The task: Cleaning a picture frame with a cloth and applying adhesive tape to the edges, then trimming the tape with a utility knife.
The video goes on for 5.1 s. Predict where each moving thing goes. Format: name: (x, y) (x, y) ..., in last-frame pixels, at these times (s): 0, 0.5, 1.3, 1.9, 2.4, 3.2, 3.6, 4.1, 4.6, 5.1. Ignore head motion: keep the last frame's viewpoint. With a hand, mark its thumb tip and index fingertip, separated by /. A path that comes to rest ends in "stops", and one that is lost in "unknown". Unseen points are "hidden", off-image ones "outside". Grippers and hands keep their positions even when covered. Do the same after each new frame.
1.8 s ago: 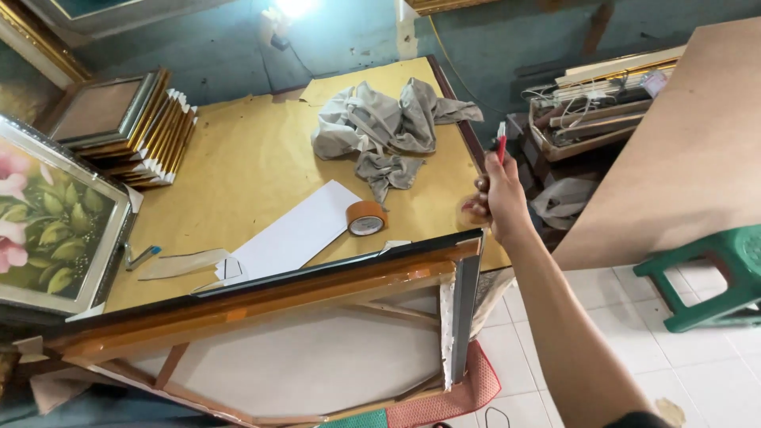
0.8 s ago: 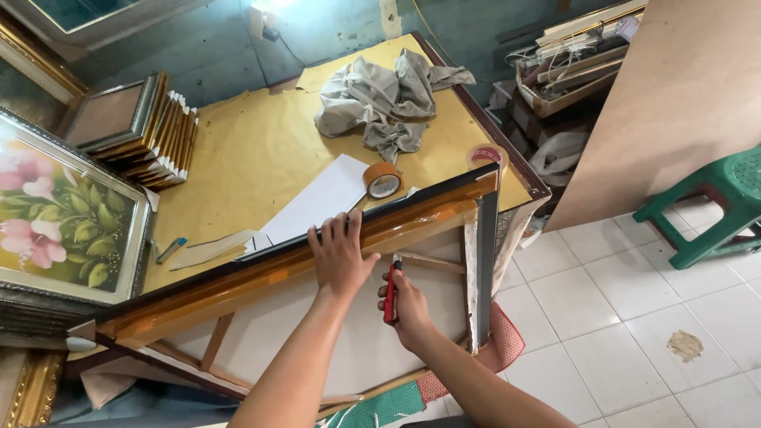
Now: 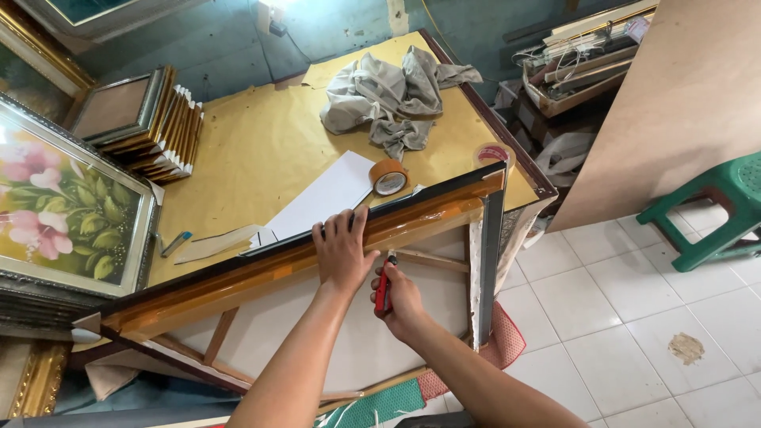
red utility knife: (383, 289) (379, 289) (474, 271) (481, 271) (492, 254) (494, 246) (494, 264) (393, 304) (383, 290) (380, 287)
left hand: (375, 253)/(365, 209) (373, 252)/(364, 209) (465, 226)/(455, 181) (469, 228)/(457, 175) (470, 228)/(457, 177) (468, 226)/(457, 176) (473, 226)/(458, 173) (359, 258)/(332, 215) stops
right hand: (391, 266)/(378, 272) (387, 265)/(376, 271) (483, 255)/(472, 265) (481, 255)/(473, 263) (486, 240)/(480, 241) (487, 233)/(479, 236) (490, 248)/(486, 255) (387, 283)/(386, 295) (378, 271)/(368, 282) (375, 270)/(364, 279)

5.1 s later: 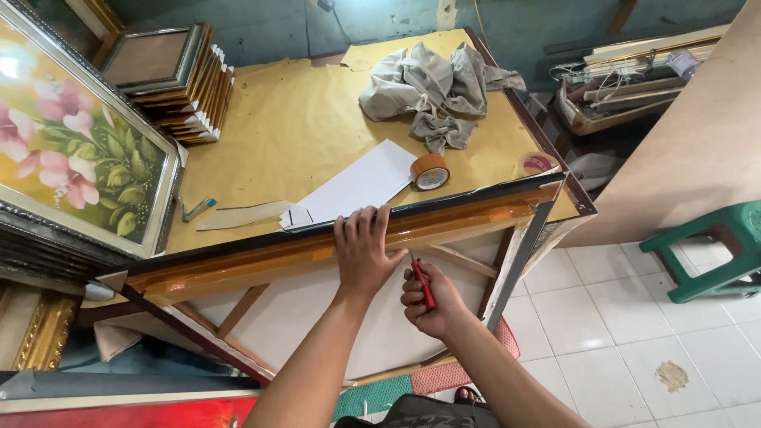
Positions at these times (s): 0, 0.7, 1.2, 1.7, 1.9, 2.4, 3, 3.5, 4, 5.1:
red utility knife: (423, 284) (423, 275) (413, 312) (306, 333) (277, 330) (272, 323) (272, 314) (271, 311) (288, 350) (255, 321)
left hand: (404, 250)/(387, 207) (404, 249)/(388, 206) (396, 258)/(382, 209) (258, 285)/(217, 241) (258, 285)/(219, 244) (256, 284)/(216, 244) (255, 283)/(217, 244) (256, 283)/(220, 244) (263, 282)/(212, 246) (231, 290)/(209, 243)
right hand: (419, 266)/(408, 274) (419, 259)/(407, 267) (406, 291)/(404, 301) (302, 311)/(298, 326) (279, 307)/(266, 320) (271, 299)/(259, 313) (272, 296)/(255, 307) (270, 291)/(253, 302) (282, 326)/(274, 340) (240, 304)/(225, 323)

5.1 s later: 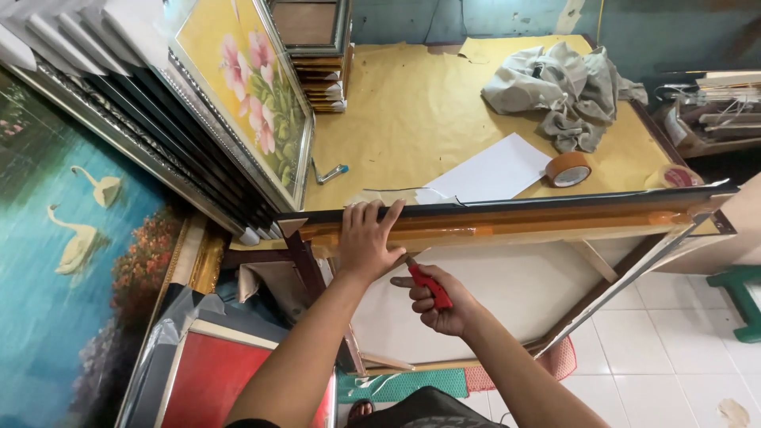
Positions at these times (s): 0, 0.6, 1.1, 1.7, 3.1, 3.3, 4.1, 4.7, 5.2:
red utility knife: (429, 285) (433, 277) (448, 274) (343, 304) (375, 315) (402, 314) (452, 319) (426, 314) (445, 313)
left hand: (401, 253)/(400, 205) (399, 251)/(400, 204) (399, 252)/(403, 205) (319, 254)/(307, 207) (322, 255)/(300, 213) (335, 254)/(325, 213) (412, 255)/(425, 210) (341, 258)/(347, 212) (408, 258)/(417, 207)
right hand: (421, 267)/(394, 283) (426, 259)/(400, 274) (440, 257)/(415, 268) (334, 278)/(331, 296) (366, 292)/(359, 300) (392, 292)/(385, 301) (441, 296)/(433, 307) (415, 292)/(407, 302) (436, 290)/(428, 300)

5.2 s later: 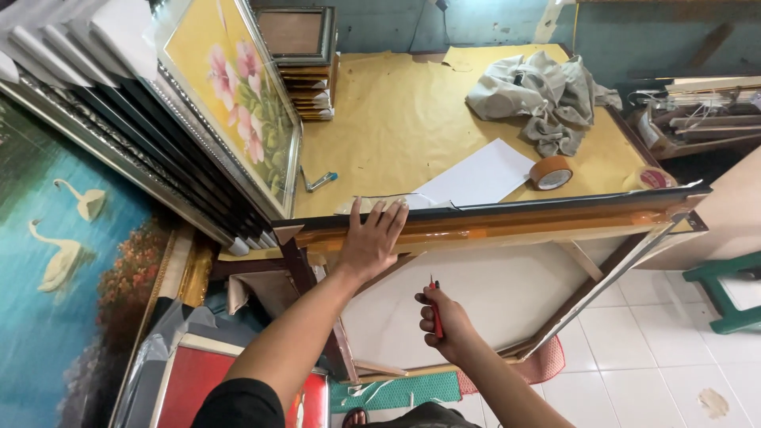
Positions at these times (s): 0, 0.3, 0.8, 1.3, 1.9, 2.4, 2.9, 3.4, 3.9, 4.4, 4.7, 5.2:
red utility knife: (436, 311) (445, 313) (460, 314) (509, 320) (554, 332) (598, 316) (579, 313) (554, 308) (549, 309) (567, 313) (596, 315) (623, 314)
left hand: (398, 259)/(406, 208) (411, 256)/(421, 208) (430, 256)/(429, 206) (459, 254)/(472, 205) (538, 248)/(566, 202) (555, 249)/(592, 200) (462, 258)/(482, 204) (439, 264)/(447, 210) (430, 253)/(439, 213) (494, 250)/(519, 202) (538, 249)/(576, 199) (557, 247)/(590, 198)
right hand: (427, 289)/(419, 300) (436, 290)/(429, 301) (452, 292)/(444, 302) (499, 300)/(490, 309) (550, 308)/(539, 316) (590, 295)/(579, 304) (568, 293)/(559, 304) (542, 287)/(534, 298) (537, 291)/(529, 302) (556, 293)/(547, 302) (586, 295)/(576, 303) (614, 293)/(604, 302)

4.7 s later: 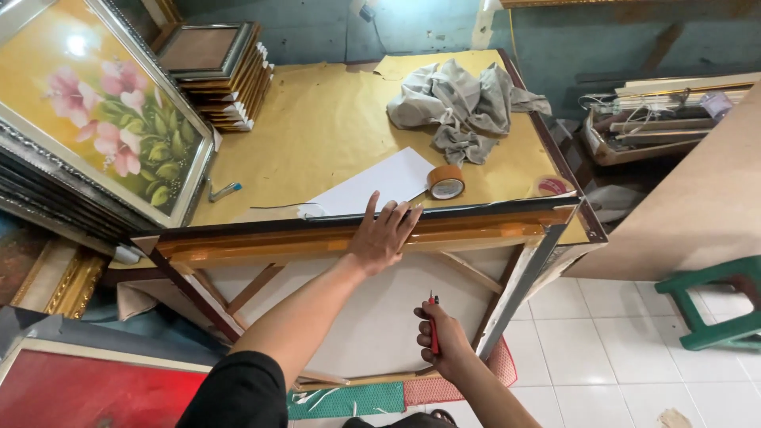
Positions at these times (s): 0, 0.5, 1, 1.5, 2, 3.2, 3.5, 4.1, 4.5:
red utility knife: (433, 326) (460, 325) (461, 329) (473, 330) (485, 333) (492, 335) (517, 324) (611, 167) (512, 170)
left hand: (401, 257)/(419, 207) (422, 255)/(436, 205) (425, 254)/(435, 205) (426, 260)/(441, 204) (471, 253)/(489, 200) (445, 244)/(475, 200) (435, 245)/(471, 198) (569, 195)/(553, 147) (553, 160)/(527, 149)
right hand: (425, 305)/(417, 313) (453, 304)/(445, 312) (454, 306)/(446, 316) (465, 309)/(456, 318) (481, 310)/(470, 318) (486, 313)/(478, 321) (516, 299)/(510, 308) (603, 173)/(604, 168) (522, 174)/(508, 170)

